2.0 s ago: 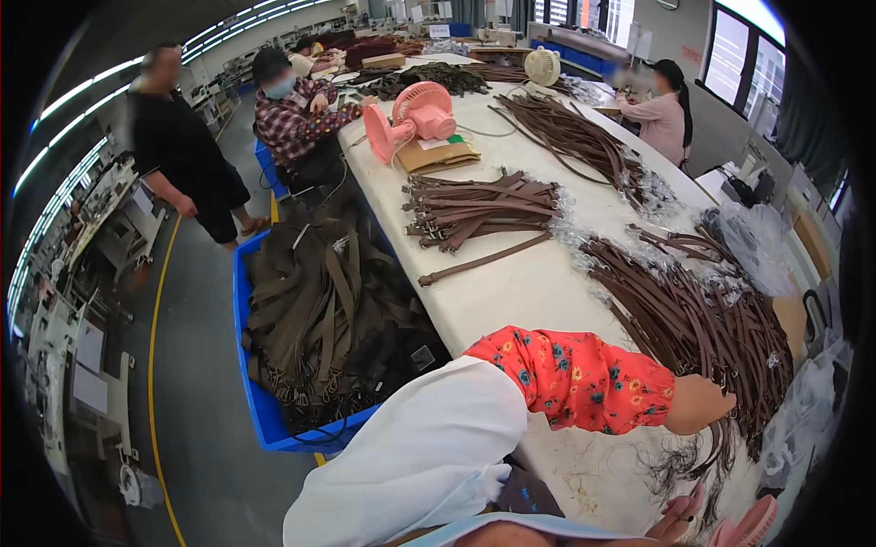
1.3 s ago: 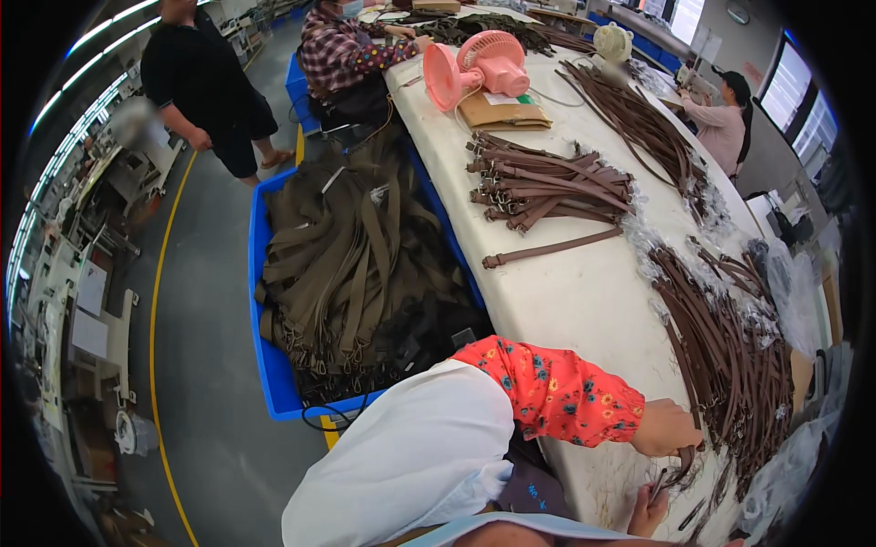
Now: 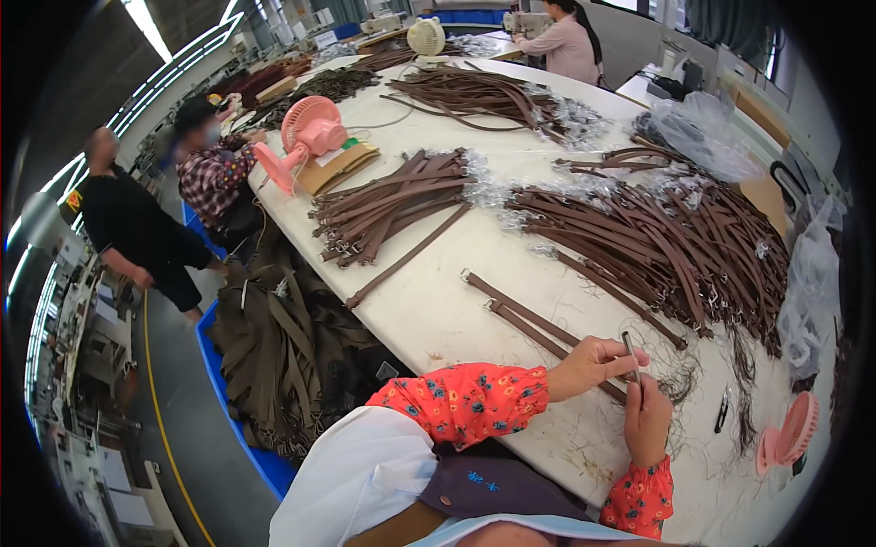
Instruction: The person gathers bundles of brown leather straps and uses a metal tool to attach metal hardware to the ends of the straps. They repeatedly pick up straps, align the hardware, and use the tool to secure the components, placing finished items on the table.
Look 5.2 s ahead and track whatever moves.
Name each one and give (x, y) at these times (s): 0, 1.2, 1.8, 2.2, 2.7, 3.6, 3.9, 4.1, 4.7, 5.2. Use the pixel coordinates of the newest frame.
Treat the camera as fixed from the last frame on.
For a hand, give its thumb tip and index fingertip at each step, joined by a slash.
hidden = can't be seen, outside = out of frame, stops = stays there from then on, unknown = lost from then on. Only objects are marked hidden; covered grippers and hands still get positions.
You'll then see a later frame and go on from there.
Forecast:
corded silver pen-shaped tool: (632, 362) (637, 361) (664, 402) (664, 405) (655, 408) (655, 380) (637, 381) stops
brown leather strap with buckle: (554, 349) (554, 349) (554, 349) (576, 371) (568, 368) (583, 385) stops
left hand: (633, 362)/(642, 361) (627, 325)/(643, 337) (585, 364)/(603, 349) (539, 332)/(556, 321) (519, 339)/(547, 318) (574, 375)/(578, 371) (576, 371)/(579, 368) (577, 371)/(580, 368) (577, 372)/(579, 369) (577, 362)/(580, 358)
right hand: (634, 386)/(636, 378) (609, 404)/(627, 373) (664, 390)/(656, 366) (658, 384)/(651, 375) (634, 417)/(648, 405) (648, 367)/(633, 364) (629, 371)/(606, 393) (626, 372)/(603, 401) (621, 371)/(601, 395) (623, 371)/(603, 391)

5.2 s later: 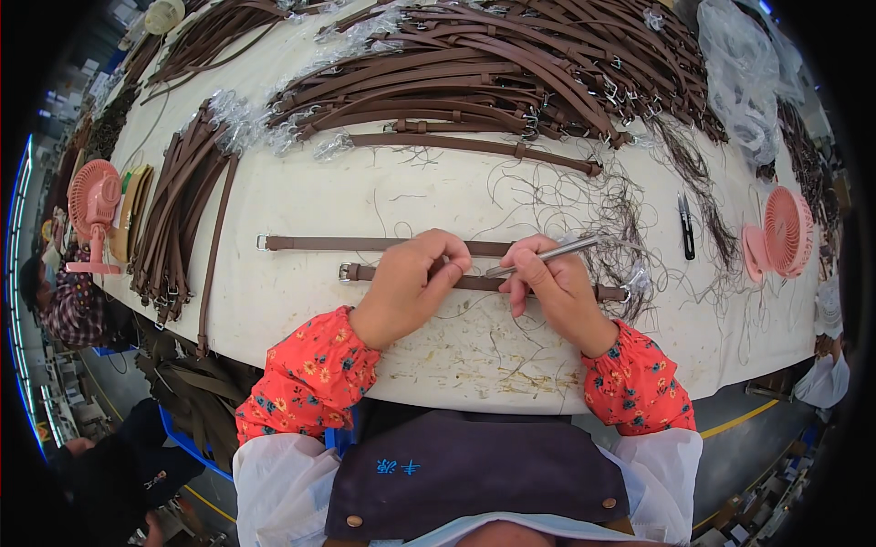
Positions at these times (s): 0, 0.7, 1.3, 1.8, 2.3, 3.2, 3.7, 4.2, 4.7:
corded silver pen-shaped tool: (545, 256) (572, 278) (562, 253) (542, 267) (541, 267) (541, 266) (557, 260) (587, 246) (622, 245)
brown leather strap with buckle: (389, 245) (389, 245) (389, 245) (389, 245) (389, 245) (389, 245) (389, 245) (402, 245) (459, 226)
left hand: (453, 263)/(455, 256) (456, 290)/(455, 277) (460, 284)/(466, 276) (458, 271)/(460, 267) (459, 271)/(459, 267) (458, 271)/(460, 267) (380, 203)/(387, 198) (475, 262)/(489, 239) (438, 235)/(437, 219)
right hand: (523, 251)/(510, 283) (546, 270)/(529, 263) (550, 241)/(521, 258) (521, 263)/(500, 277) (519, 263)/(500, 276) (518, 263)/(499, 276) (538, 251)/(511, 265) (562, 233)/(557, 223) (599, 247)/(600, 239)

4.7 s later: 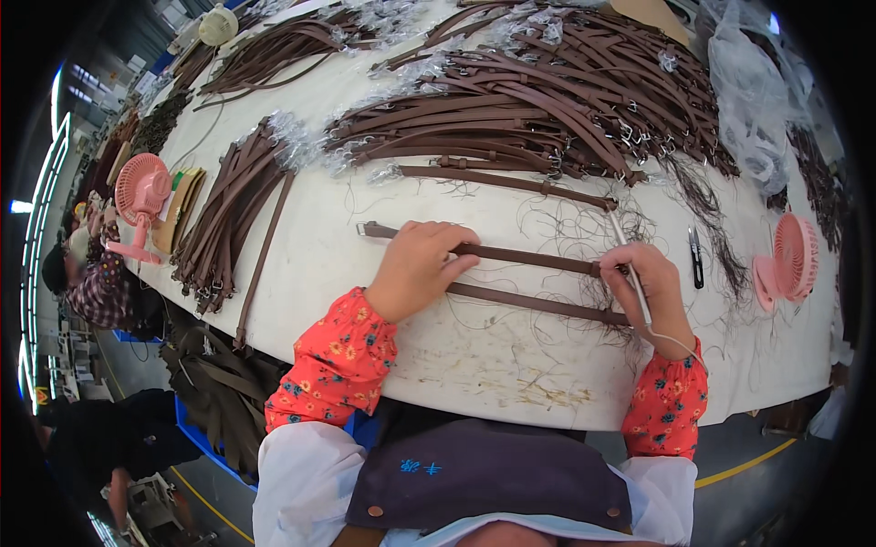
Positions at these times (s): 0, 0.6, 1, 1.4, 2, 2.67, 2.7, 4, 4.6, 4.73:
corded silver pen-shaped tool: (631, 271) (619, 265) (602, 240) (593, 256) (583, 262) stops
brown leather strap with buckle: (490, 253) (520, 278) stops
left hand: (471, 259)/(471, 244) (503, 283)/(515, 270) (517, 292)/(526, 284) (515, 274)/(513, 271) (515, 271)/(514, 269) (510, 266)/(510, 264) (507, 264)/(508, 261) unknown
right hand: (611, 273)/(611, 265) (599, 244)/(578, 228) (600, 228)/(578, 231) (582, 244)/(560, 263) (570, 253)/(551, 276) (570, 252)/(551, 274) (571, 252)/(551, 273) (558, 264)/(543, 276) stops

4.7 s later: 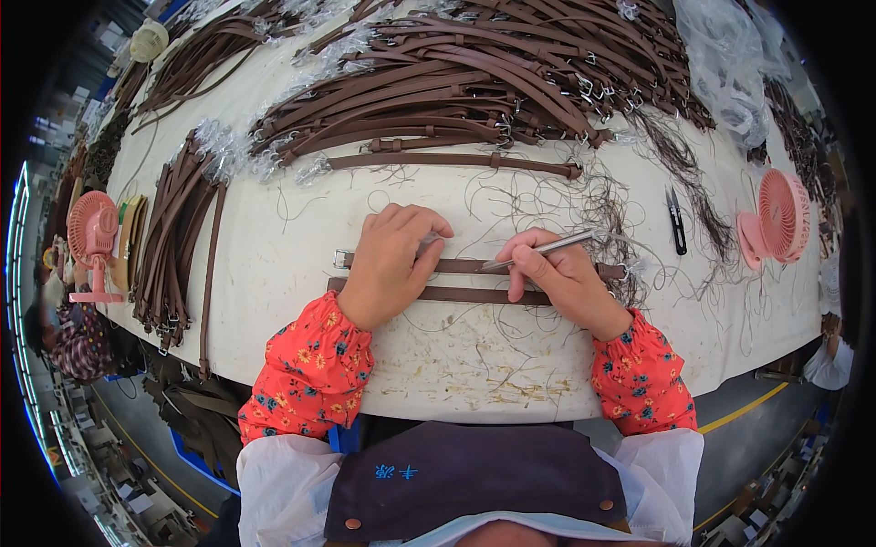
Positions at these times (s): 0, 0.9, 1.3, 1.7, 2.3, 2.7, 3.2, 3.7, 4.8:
corded silver pen-shaped tool: (543, 249) (577, 237) (571, 233) (555, 236) (547, 245) (547, 245) (546, 245) (546, 244) (617, 295)
brown leather strap with buckle: (478, 267) (481, 264) (478, 264) (478, 264) (476, 265) (475, 266) (476, 265) (476, 265) (438, 222)
left hand: (435, 245)/(444, 234) (451, 264)/(457, 256) (449, 260)/(458, 248) (464, 267)/(465, 260) (462, 256)/(458, 254) (463, 258)/(459, 255) (463, 258)/(459, 255) (456, 267)/(457, 265) (441, 293)/(450, 270)
right hand: (518, 250)/(503, 263) (568, 227)/(539, 231) (557, 222)/(529, 227) (542, 227)/(517, 239) (526, 243)/(506, 255) (523, 245)/(506, 255) (522, 246)/(505, 255) (526, 242)/(506, 253) (599, 300)/(601, 294)

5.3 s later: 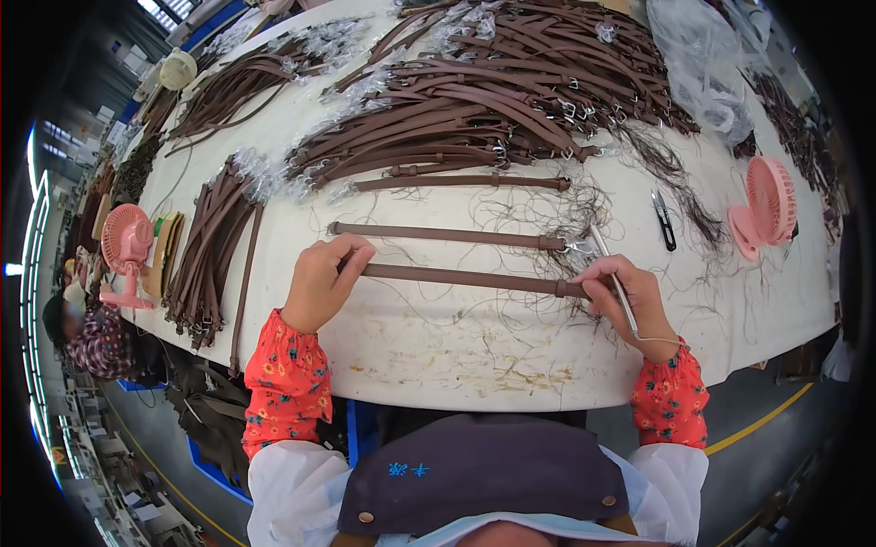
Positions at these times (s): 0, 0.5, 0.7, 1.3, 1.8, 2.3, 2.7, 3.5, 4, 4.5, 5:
corded silver pen-shaped tool: (615, 280) (599, 278) (605, 280) (637, 284) (603, 272) (603, 258) (618, 252) (579, 260) (618, 256) (636, 244) (672, 232)
brown leather strap with buckle: (458, 278) (454, 291) (454, 294) (483, 288) (458, 260) (456, 246) (455, 236) (276, 140) (148, 222) (215, 239) hidden
brown leather strap with buckle: (449, 235) (449, 235) (449, 235) (449, 235) (449, 235) (452, 237) (453, 227) (274, 134) (152, 216) (212, 236) hidden
left hand: (365, 250)/(365, 253) (401, 279)/(401, 274) (416, 286)/(418, 280) (421, 291)/(421, 279) (373, 255)/(377, 245) (435, 247)/(453, 232) (438, 238)/(451, 228) (278, 133)/(305, 136) (155, 195)/(168, 174) (205, 261)/(194, 243) (453, 294)/(420, 220)
right hand: (590, 284)/(591, 277) (574, 285)/(573, 279) (577, 283)/(576, 275) (609, 282)/(609, 272) (571, 285)/(574, 268) (580, 258)/(583, 244) (598, 244)/(599, 233) (571, 267)/(571, 259) (611, 253)/(608, 244) (624, 246)/(630, 236) (663, 238)/(670, 227)

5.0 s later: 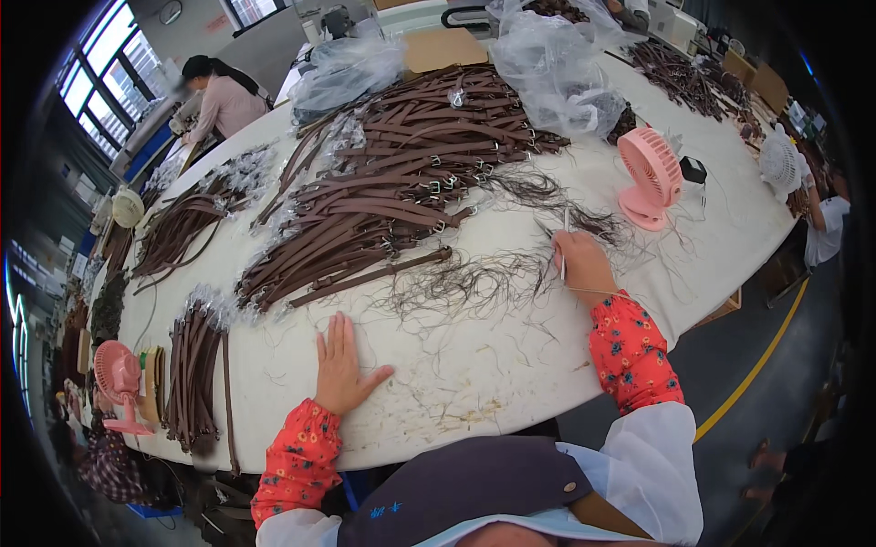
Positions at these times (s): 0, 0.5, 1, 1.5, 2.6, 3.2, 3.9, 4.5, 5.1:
corded silver pen-shaped tool: (565, 246) (631, 236) (644, 240) (616, 232) (571, 252) (570, 245) (569, 247) (432, 276) (415, 324)
black thread snips: (554, 239) (604, 209) (626, 208) (592, 215) (587, 236) stops
loose dark thread scraps: (468, 284) (526, 261) (571, 190) (561, 186) stops
bundle of brown leather straps: (349, 243) (349, 243) (349, 243) (349, 243) (370, 268) (382, 310) (367, 329) (359, 334) (355, 322)
left hand: (390, 370)/(345, 319) (521, 303)/(484, 251) (568, 201)/(557, 169) (520, 245)/(531, 219) (378, 256)/(380, 241) (409, 248)/(407, 224) (400, 285)/(400, 277) (305, 405)/(272, 393) (357, 326)/(299, 319)
right hand: (559, 255)/(561, 243) (609, 226)/(615, 220) (619, 225)/(627, 222) (607, 228)/(606, 220) (569, 243)/(563, 230) (564, 245)/(559, 231) (558, 240)/(556, 232) (417, 283)/(423, 279) (404, 330)/(406, 323)

